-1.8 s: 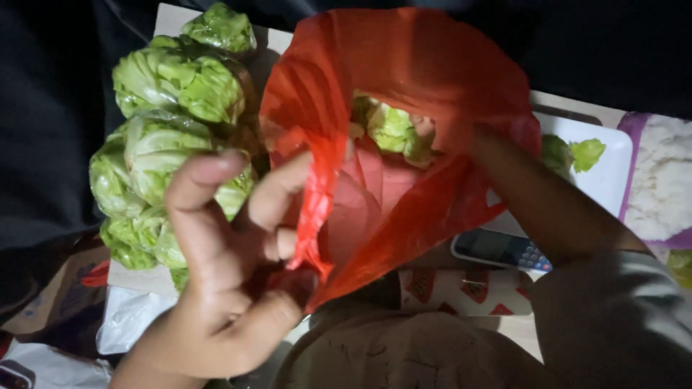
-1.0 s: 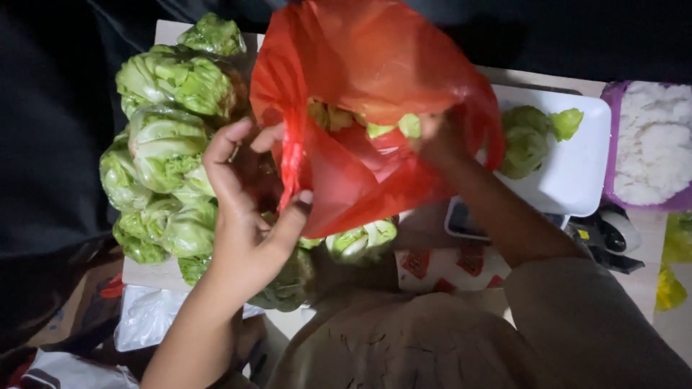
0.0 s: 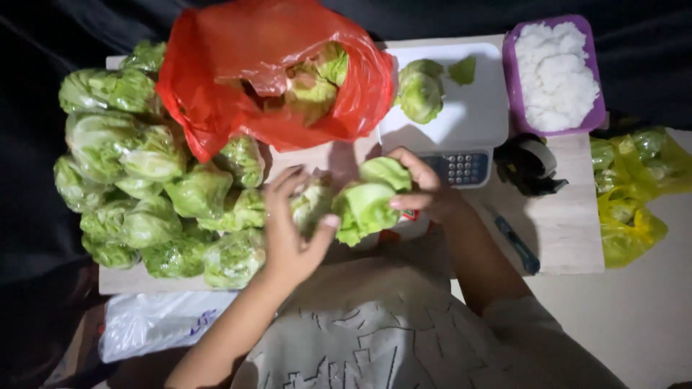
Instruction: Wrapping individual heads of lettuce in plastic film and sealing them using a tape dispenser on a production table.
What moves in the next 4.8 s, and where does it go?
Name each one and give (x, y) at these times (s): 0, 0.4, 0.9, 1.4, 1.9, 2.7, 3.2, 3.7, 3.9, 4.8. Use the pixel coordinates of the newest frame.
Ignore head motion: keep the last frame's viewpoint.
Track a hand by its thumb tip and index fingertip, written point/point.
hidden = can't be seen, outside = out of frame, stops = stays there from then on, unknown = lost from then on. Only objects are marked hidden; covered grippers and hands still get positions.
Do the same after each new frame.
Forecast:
larger lettuce head: (370, 203) (356, 226) (346, 236) (376, 195) (404, 179) (388, 223) (414, 222) (547, 197) (563, 209) (612, 221)
smaller lettuce head: (421, 90) (421, 90) (419, 86) (429, 148) (422, 211) (384, 182) (394, 188) (493, 190) (510, 193) (560, 209)
roll of plastic film: (409, 224) (409, 224) (409, 224) (409, 224) (409, 224) (409, 224) (409, 224) (409, 224) (410, 220) (430, 240)
left hand: (331, 213)/(308, 176) (336, 219)/(343, 203) (362, 273)/(319, 204) (408, 240)/(341, 166) (412, 230)/(403, 174) (370, 252)/(374, 206) (424, 264)/(410, 191) (433, 184)/(429, 169) (416, 221)/(406, 196) (454, 242)/(459, 233)
right hand: (389, 204)/(380, 166) (405, 134)/(408, 132) (409, 94)/(420, 66) (427, 146)/(439, 110) (441, 155)/(426, 132) (432, 194)/(400, 163) (419, 256)/(399, 205) (518, 239)/(493, 193) (545, 243)/(518, 197) (604, 218)/(608, 213)

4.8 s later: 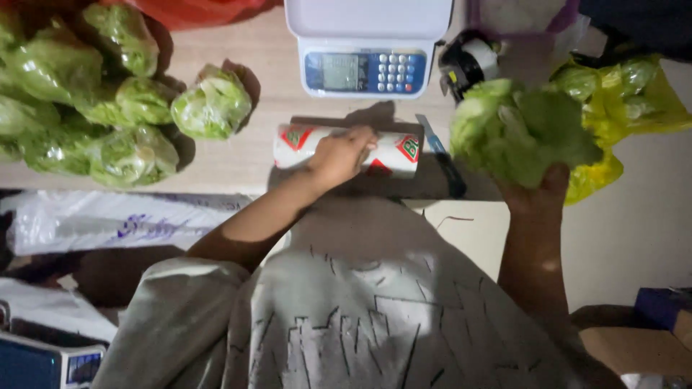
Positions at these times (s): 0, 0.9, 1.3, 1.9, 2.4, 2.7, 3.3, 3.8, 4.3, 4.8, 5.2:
larger lettuce head: (524, 135) (430, 93) (407, 92) (386, 111) (369, 113) (367, 116) (347, 114) (378, 164) (368, 160) (375, 168) (377, 168)
smaller lettuce head: (478, 121) (422, 86) (389, 65) (385, 64) hidden hidden hidden hidden hidden hidden hidden
roll of plastic film: (348, 151) (381, 152) (392, 168) (388, 162) (382, 156) (378, 159) hidden hidden (375, 164) stops
left hand: (364, 153)/(370, 142) (419, 192)/(416, 183) (453, 159)/(469, 136) (455, 192)/(460, 186) (442, 186)/(444, 178) (441, 177)/(452, 165) (459, 138)/(464, 146) (398, 56)/(398, 58) (360, 88)/(356, 87) (366, 111)/(367, 112) (369, 110)/(369, 111)
right hand: (521, 133)/(519, 125) (439, 108)/(432, 72) (372, 108)/(370, 69) (371, 140)/(363, 96) (377, 121)/(381, 102) (365, 146)/(383, 126) (389, 185)/(366, 135) (412, 159)/(377, 142) (408, 70)/(365, 106) (396, 98)/(387, 104) (389, 103)/(389, 103)

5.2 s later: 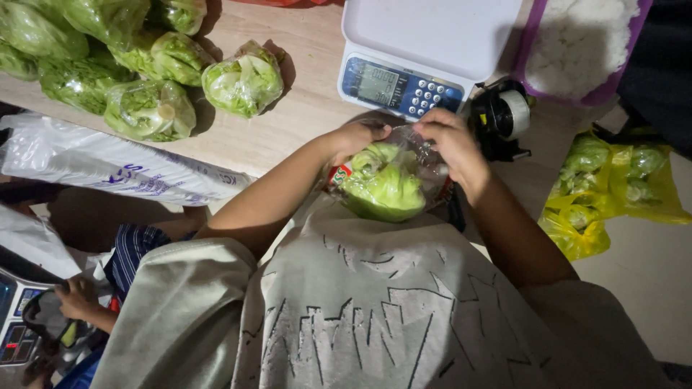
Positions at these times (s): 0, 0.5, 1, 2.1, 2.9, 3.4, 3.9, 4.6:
larger lettuce head: (384, 182) (386, 180) (380, 176) (410, 192) (418, 208) (409, 195) (368, 164) (337, 148)
blue-handled knife: (456, 211) (456, 211) (456, 211) hidden hidden hidden (457, 203) (475, 193)
left hand: (391, 124)/(391, 124) (385, 141)/(385, 140) (389, 137)/(387, 141) (377, 161)/(385, 157) (362, 112)/(360, 100) (416, 143)/(418, 162) (398, 130)/(406, 163) (353, 127)/(365, 156)
right hand: (413, 123)/(414, 123) (415, 135)/(408, 136) (390, 214)/(379, 145) (442, 169)/(413, 150) (442, 140)/(408, 150) (463, 151)/(432, 158) (466, 157)/(466, 146) (474, 211)/(476, 195)

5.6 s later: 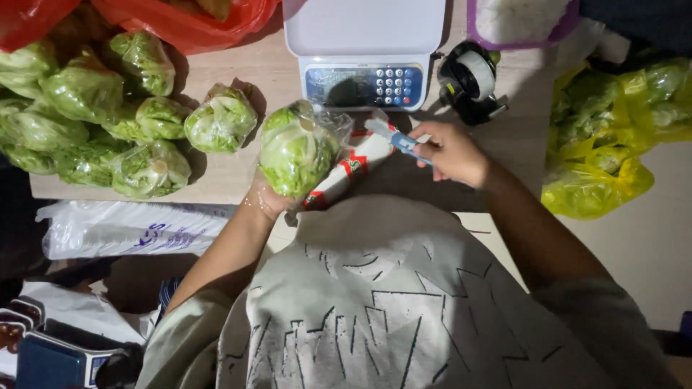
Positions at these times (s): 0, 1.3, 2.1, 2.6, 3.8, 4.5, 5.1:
larger lettuce head: (297, 153) (279, 150) (306, 160) (350, 189) (358, 157) (360, 180) (340, 201)
smaller lettuce head: hidden (266, 102) (312, 108) hidden (395, 117) (328, 146) (299, 166)
blue-handled knife: (398, 139) (434, 191) stops
left hand: (292, 147)/(319, 165) (276, 164)/(306, 174) (303, 109)/(344, 119) (312, 111)/(349, 124) (268, 122)/(333, 91) (324, 169)/(335, 145) (322, 204)/(332, 164)
right hand: (418, 148)/(410, 137) (405, 113)/(396, 102) (380, 68)/(372, 68) (388, 73)/(379, 67) (401, 68)/(400, 76) (427, 72)/(414, 72) (390, 113)/(381, 123)

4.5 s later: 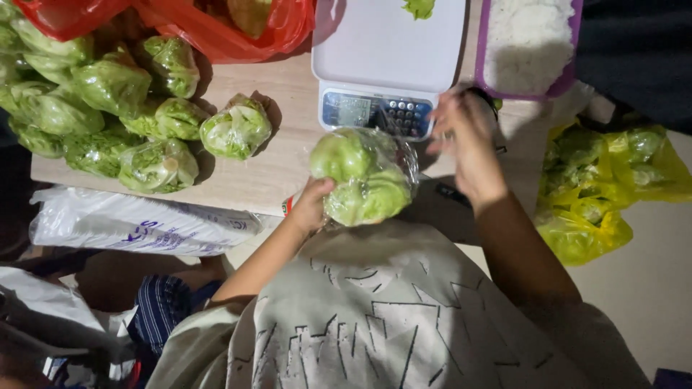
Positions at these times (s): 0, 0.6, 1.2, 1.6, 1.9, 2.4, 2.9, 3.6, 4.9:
larger lettuce head: (370, 192) (350, 210) (346, 209) (353, 210) (354, 201) (363, 209) (339, 204) (344, 222) (345, 214)
smaller lettuce head: (344, 157) (315, 172) hidden hidden hidden hidden (354, 168) (377, 191) (352, 171)
left hand: (339, 178)/(349, 157) (333, 210)/(346, 174) (338, 244)/(351, 198) (351, 236)/(363, 179) (349, 224)/(360, 176) (342, 228)/(353, 188) (349, 194)/(345, 139) (348, 170)/(382, 153) (333, 170)/(346, 154)
right hand: (450, 99)/(435, 98) (411, 131)/(401, 139) (372, 129)/(365, 140) (374, 134)/(359, 140) (390, 123)/(382, 133) (382, 135)/(362, 131) (404, 193)/(373, 119) (410, 209)/(394, 163) (343, 183)/(357, 197)

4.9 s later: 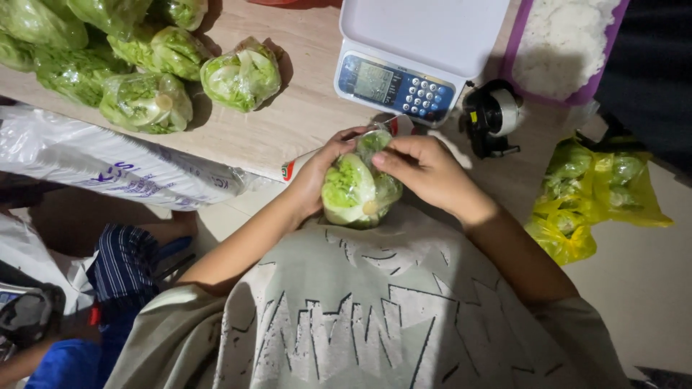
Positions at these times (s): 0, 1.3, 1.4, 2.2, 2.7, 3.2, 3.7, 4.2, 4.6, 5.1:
larger lettuce head: (360, 190) (365, 197) (366, 198) (371, 201) (371, 202) (377, 202) (382, 200) (381, 197) (386, 214) (394, 205)
smaller lettuce head: (375, 146) (375, 153) (373, 152) (355, 158) (355, 157) (356, 161) (356, 166) (355, 172) (351, 205) (356, 204)
left hand: (354, 142)/(366, 128) (353, 161)/(371, 133) (355, 161)/(374, 131) (359, 184)/(332, 121) (356, 180)/(338, 127) (355, 181)/(334, 131) (372, 194)/(344, 133) (325, 175)/(339, 122) (389, 185)/(408, 173) (390, 183)/(408, 182)
right hand: (370, 157)/(380, 174) (396, 162)/(389, 146) (402, 164)/(392, 141) (410, 192)/(408, 171) (405, 170)/(408, 168) (439, 151)/(436, 162) (417, 152)/(410, 163) (423, 140)/(412, 146) (402, 189)/(396, 193) (382, 133)/(377, 141)

